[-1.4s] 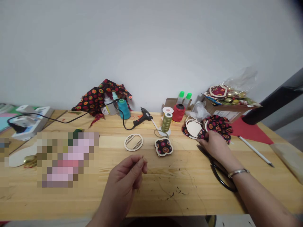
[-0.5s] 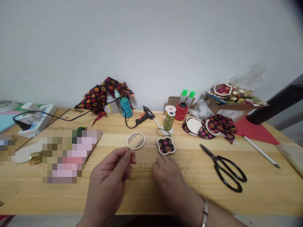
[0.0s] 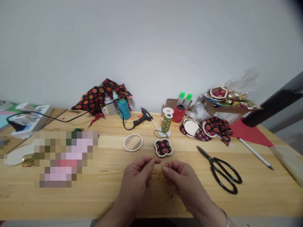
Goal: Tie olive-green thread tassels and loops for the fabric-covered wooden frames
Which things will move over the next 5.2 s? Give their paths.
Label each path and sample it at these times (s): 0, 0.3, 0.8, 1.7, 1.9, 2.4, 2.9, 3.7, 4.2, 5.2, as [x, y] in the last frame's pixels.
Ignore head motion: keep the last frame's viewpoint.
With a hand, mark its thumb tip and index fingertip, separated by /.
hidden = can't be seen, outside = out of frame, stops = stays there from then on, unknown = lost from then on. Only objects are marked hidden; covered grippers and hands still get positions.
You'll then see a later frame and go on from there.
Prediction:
olive-green cord piece: [158, 161] [160, 165] [159, 164] [160, 166] [161, 167] [164, 171] [167, 175] [170, 173] [171, 173] [157, 168]
left hand: [156, 158]/[159, 161] [163, 162]/[164, 161] [161, 162]/[162, 161] [163, 165]/[164, 165] [162, 166]/[164, 168] [167, 171]/[170, 174] [171, 175]/[171, 189] [172, 175]/[176, 182] [173, 180]/[177, 190] [154, 162]/[155, 164]
right hand: [162, 167]/[163, 174] [162, 166]/[161, 172] [158, 164]/[156, 168] [163, 168]/[161, 166] [165, 167]/[164, 169] [165, 171]/[165, 172] [167, 177]/[166, 173] [172, 168]/[175, 173] [170, 170]/[172, 174] [160, 172]/[161, 180]

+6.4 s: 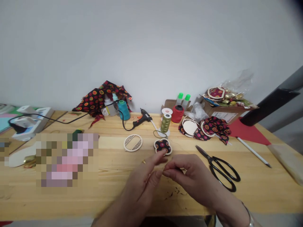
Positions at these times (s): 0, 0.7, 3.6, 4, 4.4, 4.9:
black scissors: [218, 166] [218, 166] [186, 215] [222, 181] [227, 170] [228, 169]
olive-green cord piece: [163, 172] [165, 170] [151, 159] [149, 158] [151, 158] [151, 159]
left hand: [160, 170]/[167, 153] [161, 173]/[167, 178] [151, 159]/[152, 158] [150, 157]/[150, 157] [150, 158]/[151, 157] [151, 158]/[152, 158]
right hand: [166, 169]/[166, 180] [171, 164]/[169, 171] outside [218, 185]/[219, 185] [225, 168]/[228, 169] [165, 185]/[162, 189]

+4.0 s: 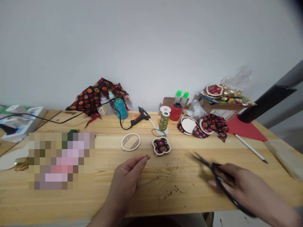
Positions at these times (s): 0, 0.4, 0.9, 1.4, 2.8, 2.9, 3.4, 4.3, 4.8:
black scissors: [222, 178] [225, 167] stops
olive-green cord piece: [148, 157] [149, 158] [150, 158] [146, 156] [149, 151] [151, 153] [163, 164] stops
left hand: [148, 157]/[148, 156] [149, 157]/[149, 157] [149, 157]/[151, 157] [145, 156]/[148, 155] [150, 151]/[151, 151] [152, 153]/[153, 153] [164, 164]/[166, 165] stops
right hand: [217, 183]/[218, 182] [224, 166]/[227, 166] [164, 185]/[161, 188] [170, 178]/[169, 186] [173, 172]/[174, 179] [174, 165]/[174, 171] [175, 157]/[180, 147] [168, 165]/[170, 157] [165, 165]/[169, 156]

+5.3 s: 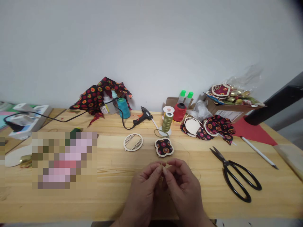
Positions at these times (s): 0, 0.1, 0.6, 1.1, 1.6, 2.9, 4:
olive-green cord piece: [163, 165] [163, 165] [166, 172] [168, 170] [171, 168] [156, 157] [161, 158]
left hand: [165, 166]/[168, 163] [164, 168]/[169, 164] [169, 172]/[176, 171] [167, 169]/[175, 177] [168, 169]/[174, 180] [156, 161]/[159, 164] [145, 156]/[146, 158]
right hand: [165, 170]/[166, 165] [166, 169]/[164, 167] [165, 172]/[163, 171] [171, 167]/[173, 175] [176, 159]/[178, 167] [178, 152]/[169, 146] [180, 157]/[179, 163]

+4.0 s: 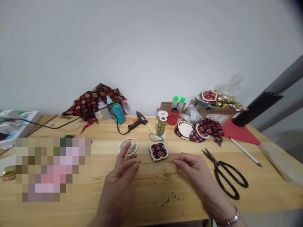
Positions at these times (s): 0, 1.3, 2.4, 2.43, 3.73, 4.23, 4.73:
black scissors: [223, 172] [223, 172] [223, 172] [223, 172] hidden [174, 192] [174, 219]
olive-green cord piece: [155, 162] [160, 184] [156, 183] [156, 183] [155, 179] [157, 182] [153, 184]
left hand: [139, 161]/[140, 163] [163, 185]/[171, 170] [159, 175]/[162, 173] [159, 174]/[161, 173] [158, 174]/[162, 175] [160, 178]/[167, 176] [153, 168]/[153, 167]
right hand: [173, 160]/[173, 165] [167, 182]/[164, 193] [202, 160]/[199, 156] [208, 161]/[205, 156] unknown

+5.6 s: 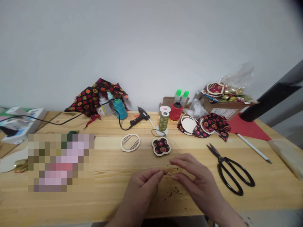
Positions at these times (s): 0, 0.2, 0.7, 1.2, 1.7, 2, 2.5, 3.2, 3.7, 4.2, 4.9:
olive-green cord piece: [164, 173] [162, 173] [163, 171] [166, 170] [164, 169] [156, 179] [156, 178] [154, 171] [154, 172] [154, 172] [154, 177]
left hand: [164, 170]/[171, 174] [165, 172]/[174, 172] [158, 169]/[164, 182] [163, 174]/[165, 174] [161, 173]/[164, 177] [157, 167]/[161, 172] [156, 167]/[159, 170] [155, 165]/[158, 169] [155, 165]/[156, 166] [153, 165]/[156, 169] [157, 166]/[158, 171]
right hand: [176, 171]/[170, 163] [163, 174]/[158, 168] [168, 165]/[168, 174] [171, 162]/[172, 171] [176, 158]/[172, 161] [184, 171]/[176, 172] [180, 164]/[180, 171] [161, 184]/[156, 191] [160, 186]/[158, 196] [161, 188]/[158, 199] [165, 170]/[163, 166]

